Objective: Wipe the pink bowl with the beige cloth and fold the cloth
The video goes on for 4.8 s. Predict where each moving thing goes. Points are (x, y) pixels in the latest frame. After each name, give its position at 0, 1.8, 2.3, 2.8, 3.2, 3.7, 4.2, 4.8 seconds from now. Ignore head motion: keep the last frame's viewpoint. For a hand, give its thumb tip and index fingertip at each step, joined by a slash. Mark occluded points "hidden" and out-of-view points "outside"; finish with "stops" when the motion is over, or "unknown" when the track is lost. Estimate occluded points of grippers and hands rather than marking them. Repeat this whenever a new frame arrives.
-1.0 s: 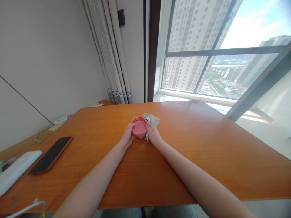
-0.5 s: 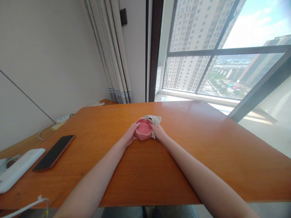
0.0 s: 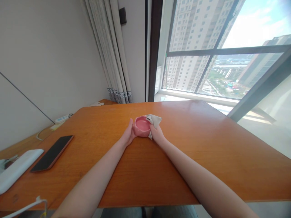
pink bowl: (142, 127) (142, 127) (142, 128) (142, 125) (144, 128) (145, 130) (138, 122) (141, 125)
beige cloth: (154, 122) (155, 123) (155, 122) (155, 123) (156, 121) (156, 123) (148, 130) (152, 129)

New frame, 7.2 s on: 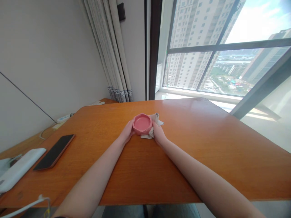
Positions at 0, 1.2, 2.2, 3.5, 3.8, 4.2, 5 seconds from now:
pink bowl: (142, 124) (126, 121) (184, 115) (193, 117) stops
beige cloth: (154, 125) (144, 135) (144, 134) (146, 135) (137, 126) (139, 127) (137, 129)
left hand: (136, 118)/(140, 117) (120, 118)/(123, 116) (148, 139)/(149, 134) (142, 134)/(143, 125) (121, 123)/(118, 119) (120, 123)/(120, 123) (119, 126)/(118, 122)
right hand: (151, 120)/(149, 120) (147, 124)/(151, 124) (189, 114)/(188, 113) (172, 112)/(170, 109) (146, 135)/(147, 128) (149, 130)/(155, 122) (149, 135)/(149, 125)

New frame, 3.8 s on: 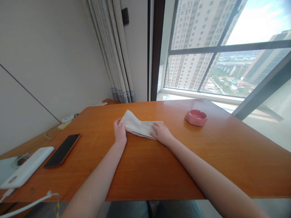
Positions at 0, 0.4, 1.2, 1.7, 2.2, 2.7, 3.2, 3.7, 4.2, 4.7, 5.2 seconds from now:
beige cloth: (141, 127) (143, 127) (141, 129) (139, 130) (142, 128) (138, 128) (142, 130) (143, 130) (147, 131) (171, 140) (172, 139)
left hand: (126, 123)/(123, 120) (125, 123)/(125, 123) (123, 126)/(123, 123) (123, 127)/(121, 123) (141, 129)/(143, 121) (125, 120)/(128, 117) (133, 123)/(133, 115) (149, 132)/(149, 126) (145, 131)/(144, 127) (149, 134)/(150, 126) (152, 139)/(155, 133)
right hand: (150, 135)/(151, 128) (153, 130)/(158, 123) (153, 135)/(152, 126) (152, 130)/(154, 123) (150, 132)/(153, 124) (150, 132)/(152, 124) (150, 132)/(153, 124) (150, 132)/(153, 125) (156, 128)/(154, 125) (149, 134)/(149, 125) (155, 131)/(158, 124)

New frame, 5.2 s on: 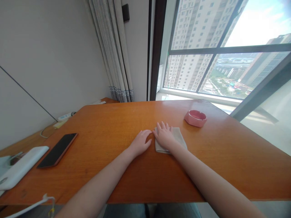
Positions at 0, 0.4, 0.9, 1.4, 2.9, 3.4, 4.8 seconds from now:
pink bowl: (196, 119) (196, 119) (196, 119) (196, 119) (187, 117) (151, 122) (93, 124)
beige cloth: (171, 140) (196, 139) (215, 143) stops
left hand: (151, 140)/(154, 134) (150, 141)/(152, 135) (149, 135)/(151, 135) (149, 128)/(149, 128) (148, 128)/(150, 129) (150, 132)/(152, 126) (102, 126)/(98, 124)
right hand: (153, 132)/(157, 124) (178, 138)/(176, 129) (191, 136)/(187, 133) (150, 125)/(148, 124) (179, 118)/(182, 120) (147, 130)/(149, 130) (161, 122)/(159, 120)

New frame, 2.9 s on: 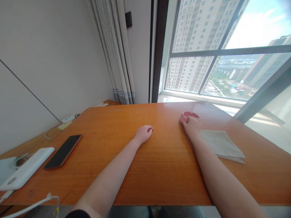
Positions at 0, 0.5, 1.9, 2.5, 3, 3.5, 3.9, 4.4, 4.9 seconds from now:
pink bowl: (190, 119) (154, 124) (97, 126) stops
beige cloth: (221, 144) (221, 144) (221, 144) (173, 141) (143, 140) (93, 152) (89, 152) stops
left hand: (152, 130)/(154, 131) (153, 134)/(155, 127) (106, 127)/(102, 126) (146, 139)/(147, 140) (132, 144)/(132, 135) (79, 157)/(82, 151) (123, 136)/(126, 131) (155, 127)/(157, 127) (155, 129)/(158, 128)
right hand: (183, 120)/(185, 122) (151, 131)/(152, 132) (165, 124)/(162, 121) unknown

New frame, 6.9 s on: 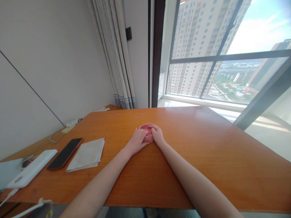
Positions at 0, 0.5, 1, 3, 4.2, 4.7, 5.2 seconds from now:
pink bowl: (147, 133) (146, 134) (146, 134) (141, 127) stops
beige cloth: (87, 154) (91, 153) (106, 135) (145, 132) stops
left hand: (148, 142)/(148, 134) (83, 151)/(77, 153) (106, 132)/(103, 129) (140, 127)/(141, 128) (139, 129)/(135, 123) (140, 131)/(137, 126) (140, 130)/(135, 123)
right hand: (152, 130)/(147, 128) (152, 128)/(147, 128) (146, 126)/(144, 122) (142, 138)/(142, 137) (144, 138)/(144, 139) stops

